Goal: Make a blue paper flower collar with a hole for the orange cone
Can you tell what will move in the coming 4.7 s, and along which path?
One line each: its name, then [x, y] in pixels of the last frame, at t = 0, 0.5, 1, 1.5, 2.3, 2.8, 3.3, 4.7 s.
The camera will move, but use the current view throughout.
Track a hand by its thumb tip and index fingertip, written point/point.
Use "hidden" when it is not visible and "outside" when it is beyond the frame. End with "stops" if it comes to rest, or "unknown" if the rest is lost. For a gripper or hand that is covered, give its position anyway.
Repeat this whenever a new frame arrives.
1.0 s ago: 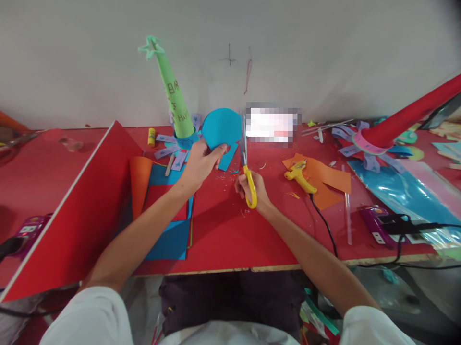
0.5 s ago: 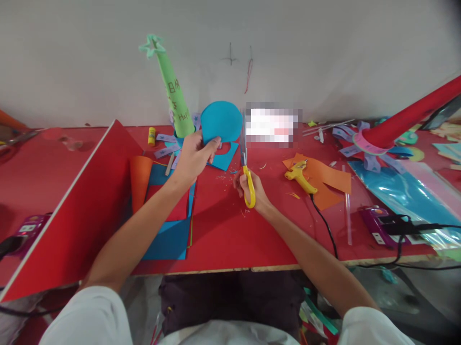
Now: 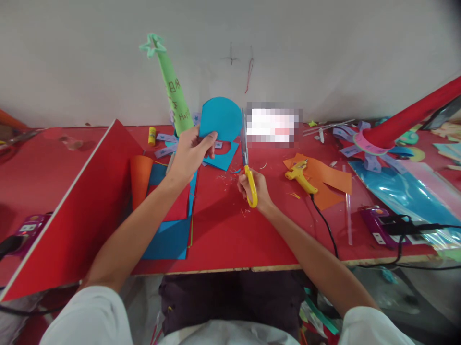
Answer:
blue paper flower cutout: [220, 119] [219, 120] [223, 124] [223, 127] [221, 129] [217, 126] [210, 121] [224, 125]
left hand: [220, 133]/[210, 147] [218, 131]/[211, 143] [222, 136]/[215, 146] [222, 134]/[212, 144] [220, 132]/[207, 145] [215, 128]/[200, 142] [203, 118]/[187, 133] [227, 139]/[221, 140]

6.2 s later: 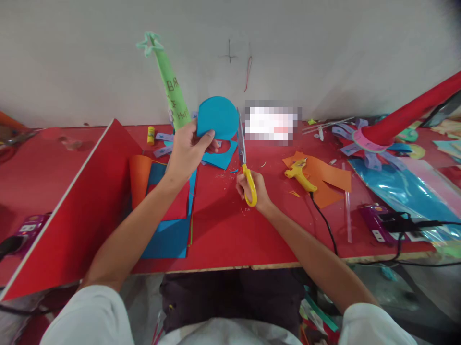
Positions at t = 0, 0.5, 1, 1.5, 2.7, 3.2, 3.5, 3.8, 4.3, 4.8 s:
blue paper flower cutout: [218, 118] [216, 118] [223, 126] [219, 125] [221, 159] [210, 153] [211, 155] [209, 154] [203, 151] [201, 153]
scissors with yellow and red handles: [245, 167] [241, 170] [244, 169] [249, 166] [259, 162] [249, 163] [246, 158] [242, 159] [240, 164] [240, 165]
left hand: [219, 131]/[213, 135] [221, 132]/[213, 128] [229, 140]/[221, 141] [229, 138]/[222, 140] [231, 173]/[220, 182] [218, 164]/[210, 171] [220, 164]/[211, 173] [220, 164]/[212, 165] [214, 160]/[209, 167] [210, 164]/[207, 166]
right hand: [237, 172]/[241, 186] [238, 175]/[232, 181] [239, 174]/[235, 181] [240, 172]/[242, 186] [251, 164]/[248, 175] [240, 168]/[247, 177] [238, 165]/[256, 176] [238, 167]/[253, 175] [239, 171]/[249, 170] [242, 174]/[247, 165]

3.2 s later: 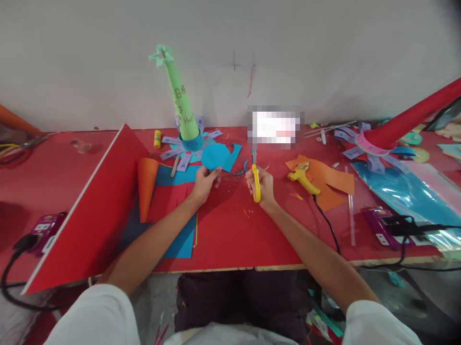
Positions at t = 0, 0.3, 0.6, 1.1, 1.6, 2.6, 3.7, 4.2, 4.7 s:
blue paper flower cutout: [215, 156] [216, 158] [215, 157] [209, 154] [206, 155] [220, 158] [231, 166] [240, 172] [241, 172]
scissors with yellow and red handles: [254, 166] [249, 161] [244, 162] [243, 167] [243, 168] [243, 166] [244, 186] stops
left hand: [223, 166]/[216, 174] [225, 167]/[216, 175] [225, 166]/[217, 168] [220, 163]/[214, 169] [215, 166]/[213, 168] [222, 168]/[216, 172] [227, 175]/[221, 178] [237, 183]/[236, 183] [233, 176]/[235, 164]
right hand: [245, 171]/[251, 179] [243, 167]/[260, 178] [242, 170]/[257, 178] [243, 173]/[252, 172] [246, 176]/[251, 168] [252, 175]/[251, 168] [243, 176]/[240, 159] [243, 173]/[245, 173] [248, 167]/[248, 168]

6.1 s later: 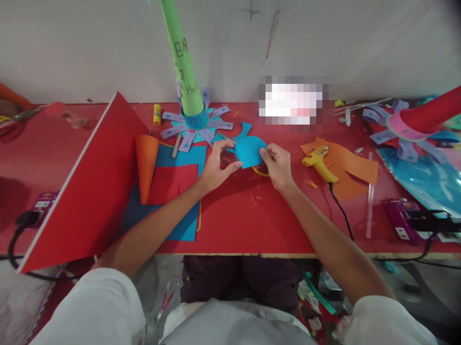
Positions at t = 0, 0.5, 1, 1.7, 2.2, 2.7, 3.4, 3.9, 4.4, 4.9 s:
blue paper flower cutout: [250, 151] [249, 150] [244, 151] [240, 157] [248, 164] [248, 144] [242, 149] [243, 151] [245, 152] [246, 148]
left hand: [242, 165]/[233, 148] [244, 166]/[242, 161] [236, 154]/[225, 165] [235, 152]/[225, 158] [245, 173]/[252, 163] [228, 146]/[221, 148] [228, 146]/[228, 147] [232, 147]/[233, 151] [233, 150]/[232, 148] [231, 148]/[229, 149]
right hand: [260, 148]/[265, 159] [260, 148]/[263, 160] [257, 153]/[255, 149] [245, 162]/[250, 167] [242, 165]/[257, 171] [267, 142]/[272, 153] [265, 146]/[265, 152] [259, 151]/[259, 158] [264, 147]/[262, 155] [269, 144]/[275, 158]

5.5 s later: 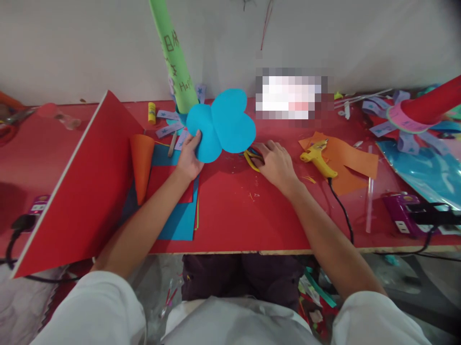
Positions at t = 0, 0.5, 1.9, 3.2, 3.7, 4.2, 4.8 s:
blue paper flower cutout: [218, 126] [243, 156] [235, 167] [232, 145] [235, 134] [242, 183] [240, 178]
left hand: [200, 129]/[203, 129] [227, 151]/[228, 152] [220, 140]/[222, 146] [222, 162]/[229, 159] [211, 131]/[204, 132] [251, 208]/[254, 194] [250, 204]/[248, 171]
right hand: [255, 157]/[253, 148] [262, 156]/[260, 151] [229, 178]/[227, 154] [268, 137]/[260, 143] [275, 133]/[260, 146] [271, 135]/[262, 144] [259, 142]/[254, 148]

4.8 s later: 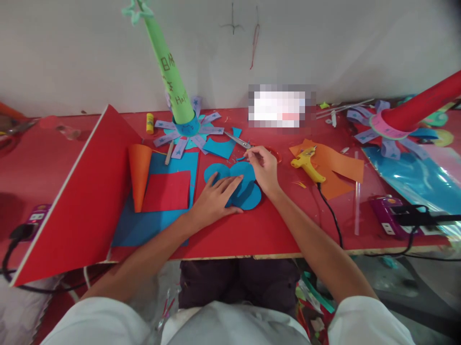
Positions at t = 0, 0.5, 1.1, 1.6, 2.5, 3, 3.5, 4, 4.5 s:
blue paper flower cutout: [232, 186] [231, 191] [227, 194] [229, 195] [227, 186] [230, 191] stops
orange paper cone: [139, 173] [139, 173] [139, 173] [139, 173] [139, 173] [139, 173] [142, 163] [217, 173] [251, 150]
left hand: [243, 210]/[241, 178] [236, 207]/[246, 188] [220, 176]/[224, 164] [233, 193]/[237, 189] [216, 174]/[212, 158] [207, 164]/[202, 148] [159, 165]/[129, 137] [213, 163]/[212, 133] [261, 143]/[267, 104]
right hand: [250, 151]/[246, 157] [254, 149]/[250, 157] [237, 163]/[236, 171] [242, 162]/[242, 165] [238, 163]/[234, 162] [226, 187]/[227, 186] [227, 186]/[227, 187] [232, 177]/[213, 166] [235, 171]/[237, 150]

